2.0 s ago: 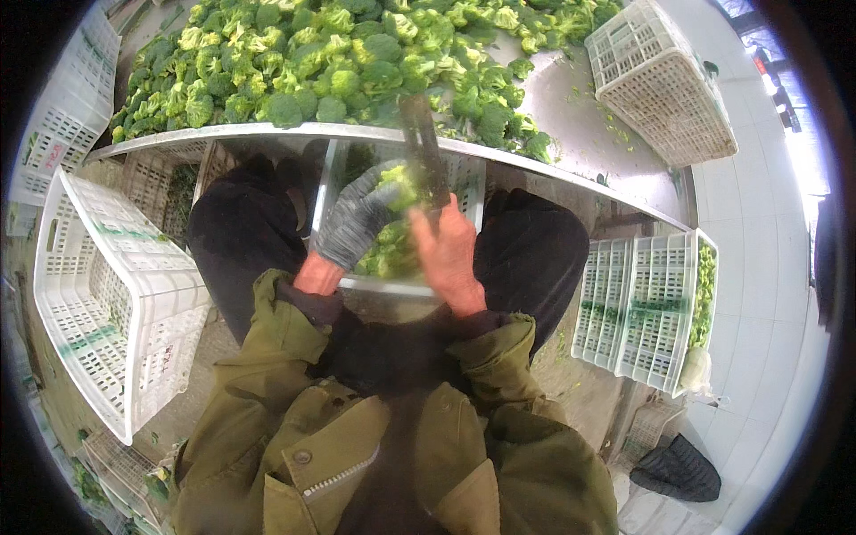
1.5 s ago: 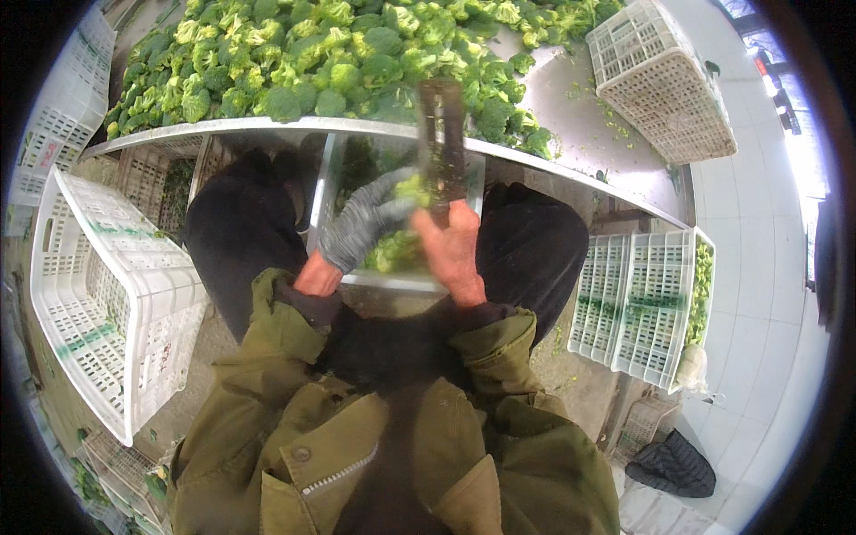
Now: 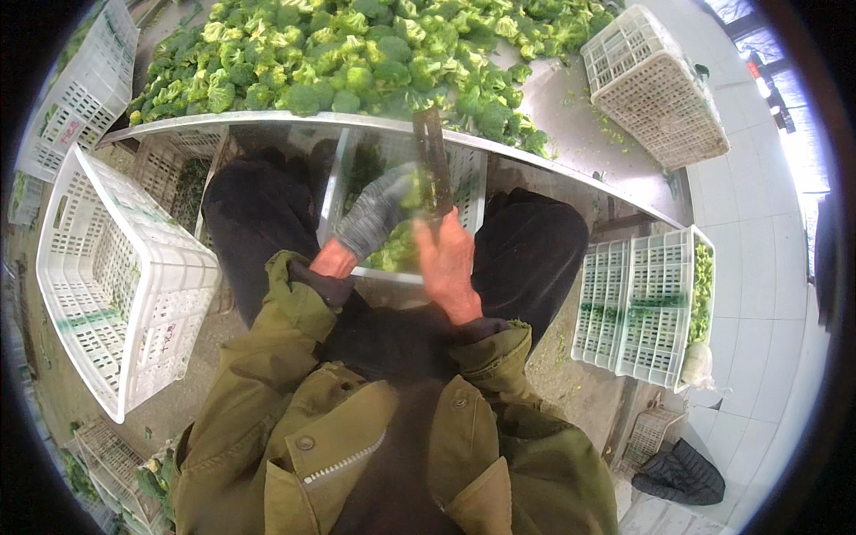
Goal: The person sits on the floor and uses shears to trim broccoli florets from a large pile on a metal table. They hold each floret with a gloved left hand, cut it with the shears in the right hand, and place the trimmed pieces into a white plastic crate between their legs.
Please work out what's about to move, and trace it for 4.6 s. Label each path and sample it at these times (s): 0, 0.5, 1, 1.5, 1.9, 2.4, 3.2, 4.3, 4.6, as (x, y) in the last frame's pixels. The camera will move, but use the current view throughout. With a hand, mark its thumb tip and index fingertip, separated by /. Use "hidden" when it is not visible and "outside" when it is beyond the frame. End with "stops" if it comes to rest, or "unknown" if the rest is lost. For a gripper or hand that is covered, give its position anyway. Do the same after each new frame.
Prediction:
slotted metal trimming knife: (433, 160) (426, 167) (419, 168) (413, 170) (410, 173) (433, 159) (483, 60) (433, 146) (436, 144)
broccoli piece: hidden hidden hidden hidden hidden hidden (470, 106) (407, 172) (409, 170)
left hand: (411, 191)/(418, 166) (412, 183)/(418, 166) (414, 187)/(415, 169) (410, 190)/(406, 174) (412, 194)/(406, 175) (389, 180)/(393, 173) (398, 179)/(399, 172) (405, 175)/(405, 157) (406, 177)/(402, 155)
right hand: (417, 222)/(435, 209) (415, 230)/(436, 213) (415, 230)/(427, 223) (409, 227)/(424, 220) (409, 230)/(421, 218) (422, 214)/(433, 209) (472, 103)/(489, 99) (425, 222)/(435, 199) (423, 215)/(434, 205)

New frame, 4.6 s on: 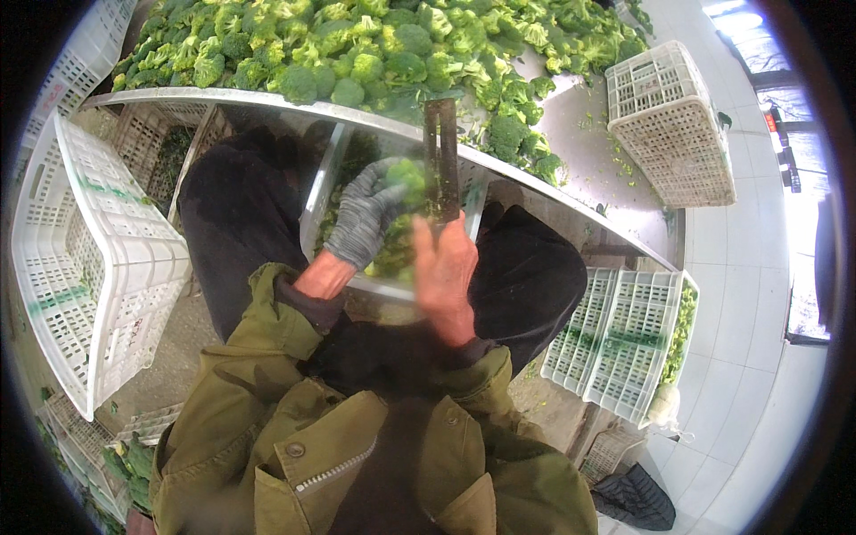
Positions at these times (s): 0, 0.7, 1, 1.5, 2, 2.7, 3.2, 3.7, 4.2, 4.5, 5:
slotted metal trimming knife: (443, 156) (426, 159) (420, 160) (414, 166) (430, 168) (536, 102) (557, 90) (422, 198) (450, 163) (437, 164) (429, 164)
broccoli piece: (507, 135) (507, 135) (507, 135) (507, 135) (507, 135) (504, 134) (514, 121) (416, 189) (410, 185) (406, 185) (399, 183)
left hand: (404, 187)/(403, 161) (397, 193)/(390, 162) (392, 193)/(385, 162) (399, 202)/(393, 166) (386, 183)/(391, 169) (387, 181)/(389, 177) (403, 183)/(414, 175) (410, 185)/(422, 174) (401, 181)/(412, 167) stops
right hand: (417, 234)/(431, 224) (404, 218)/(417, 217) (400, 219)/(412, 217) (399, 224)/(415, 216) (407, 223)/(419, 221) (510, 142)/(530, 144) (526, 141)/(539, 139) (426, 220)/(439, 202) (427, 230)/(449, 218) (423, 230)/(442, 226) (414, 225)/(429, 222)

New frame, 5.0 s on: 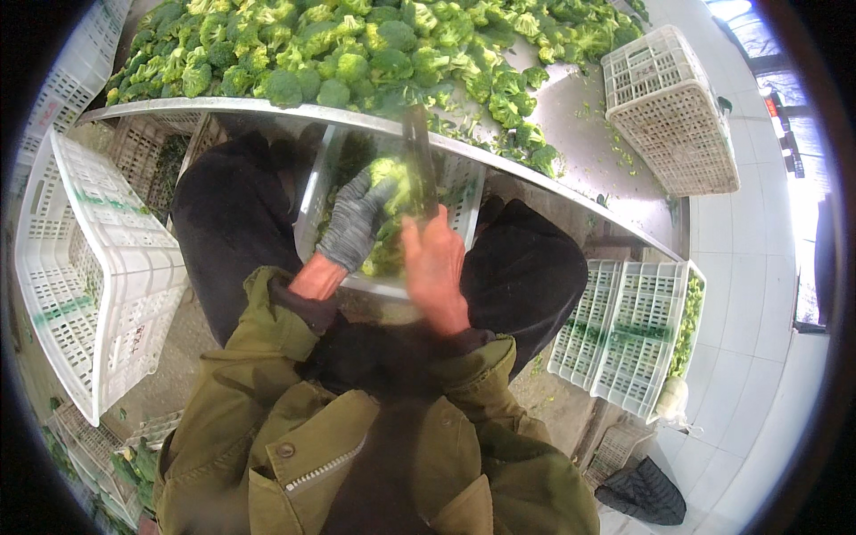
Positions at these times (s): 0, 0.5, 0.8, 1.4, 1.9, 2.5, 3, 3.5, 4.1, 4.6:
slotted metal trimming knife: (420, 160) (418, 162) (417, 165) (404, 169) (437, 162) (464, 160) (469, 170) (439, 156) (422, 164) (418, 168)
broccoli piece: (391, 182) (391, 183) (390, 186) (395, 191) (383, 185) (406, 194) (409, 186) (408, 190) stops
left hand: (392, 181)/(398, 164) (393, 184)/(398, 166) (394, 189)/(400, 172) (392, 188)/(401, 176) (376, 176)/(393, 168) (408, 195)/(410, 173) (415, 207)/(405, 159) (397, 186)/(410, 175) (401, 191)/(411, 177) (399, 193)/(407, 177)
right hand: (407, 223)/(423, 220) (404, 226)/(423, 220) (403, 227)/(418, 224) (398, 222)/(411, 224) (417, 219)/(431, 220) (418, 213)/(422, 217) (423, 202)/(422, 216) (420, 219)/(432, 221) (412, 224)/(424, 233) (408, 228)/(417, 227)

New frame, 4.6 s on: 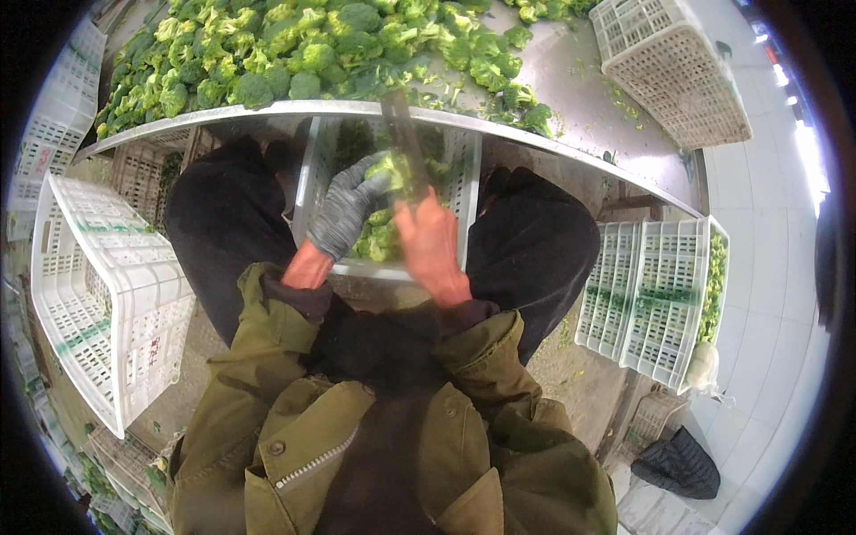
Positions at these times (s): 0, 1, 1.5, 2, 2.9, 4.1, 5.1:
slotted metal trimming knife: (405, 146) (396, 149) (558, 81) (561, 61) (392, 102) (413, 138) (416, 145)
broccoli piece: hidden hidden (505, 108) (526, 116) (402, 152) (392, 159) (391, 158)
left hand: (386, 173)/(395, 157) (376, 161)/(393, 156) (329, 148)/(336, 144) (340, 159)/(350, 156) (399, 164)/(403, 147) (384, 160)/(390, 147) (384, 159)/(387, 146)
right hand: (402, 209)/(413, 206) (396, 205)/(408, 211) (515, 137)/(523, 148) (534, 104)/(552, 108) (408, 169)/(418, 138) (418, 201)/(428, 195) (415, 210)/(433, 197)

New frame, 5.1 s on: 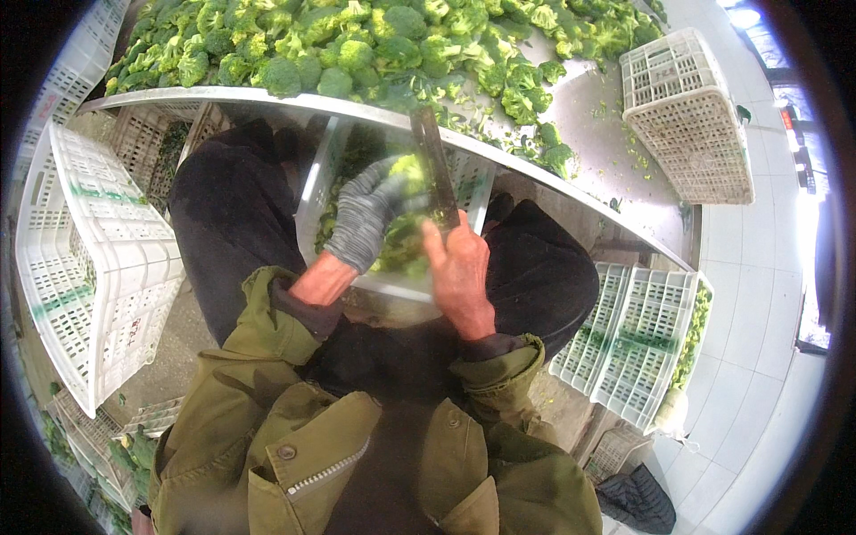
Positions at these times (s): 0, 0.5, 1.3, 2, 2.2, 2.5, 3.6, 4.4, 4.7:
slotted metal trimming knife: (436, 165) (421, 164) (490, 143) (574, 106) (570, 107) (620, 108) (592, 106) (570, 92) (615, 108)
small broccoli floret: (558, 156) (558, 156) (558, 156) (552, 160) (551, 159) (569, 142) (409, 171) (398, 172) (399, 176)
left hand: (402, 174)/(407, 160) (403, 179)/(405, 163) (386, 169)/(394, 161) (388, 178)/(387, 164) (391, 181)/(392, 167) (410, 187)/(411, 164) (391, 163)/(410, 153) (373, 162)/(383, 155) (378, 160)/(379, 149)
right hand: (424, 230)/(443, 219) (415, 228)/(430, 229) (461, 197)/(468, 213) (556, 149)/(574, 153) (552, 148)/(569, 152) (573, 136)/(583, 146) (554, 145)/(562, 156) (554, 132)/(566, 135) (579, 133)/(582, 137)

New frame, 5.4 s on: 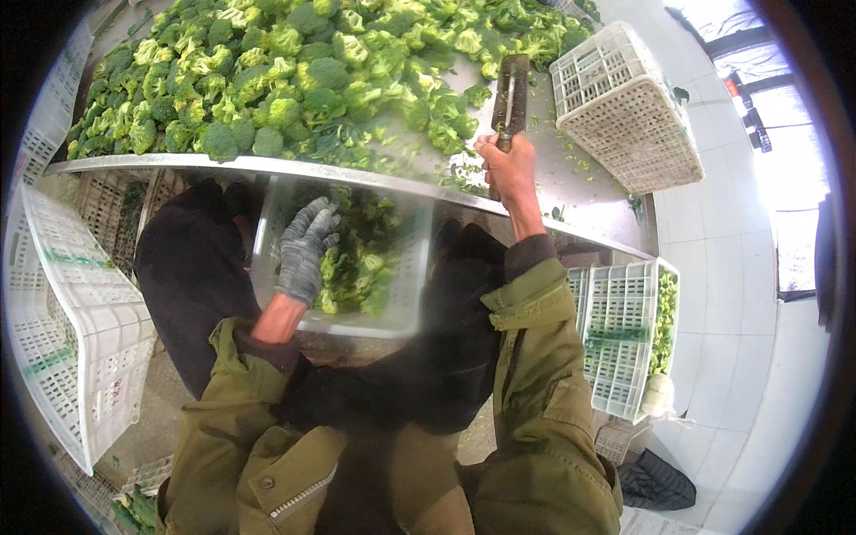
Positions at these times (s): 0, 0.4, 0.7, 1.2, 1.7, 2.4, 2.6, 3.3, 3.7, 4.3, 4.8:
slotted metal trimming knife: (510, 98) (467, 89) (500, 87) (404, 159) (371, 188) (363, 198) (361, 202) (350, 200) (418, 151) (439, 95) (447, 119)
broccoli piece: (449, 131) (447, 135) (451, 142) (366, 219) (357, 218) (353, 220) (358, 220) (359, 220) (344, 237) hidden hidden
small broccoli floret: hidden hidden hidden hidden hidden hidden hidden hidden hidden (450, 153) (409, 180)
left hand: (324, 212)/(326, 200) (331, 218)/(336, 207) (348, 220)/(361, 206) (346, 219)/(363, 200) (346, 221)/(355, 199) (347, 220)/(352, 197) (349, 223)/(351, 199) (346, 227)/(348, 201) (335, 215)/(323, 193) (305, 208)/(304, 196) (360, 233)/(353, 185)
right hand: (476, 144)/(485, 146) (452, 137)/(465, 133) (463, 145)/(468, 146) (386, 231)/(402, 225) (383, 251)/(396, 257) (374, 257)/(389, 244) (371, 258)/(388, 255) (363, 253)/(377, 253) (402, 215)/(420, 213) (440, 146)/(459, 142) (426, 194)/(440, 195)

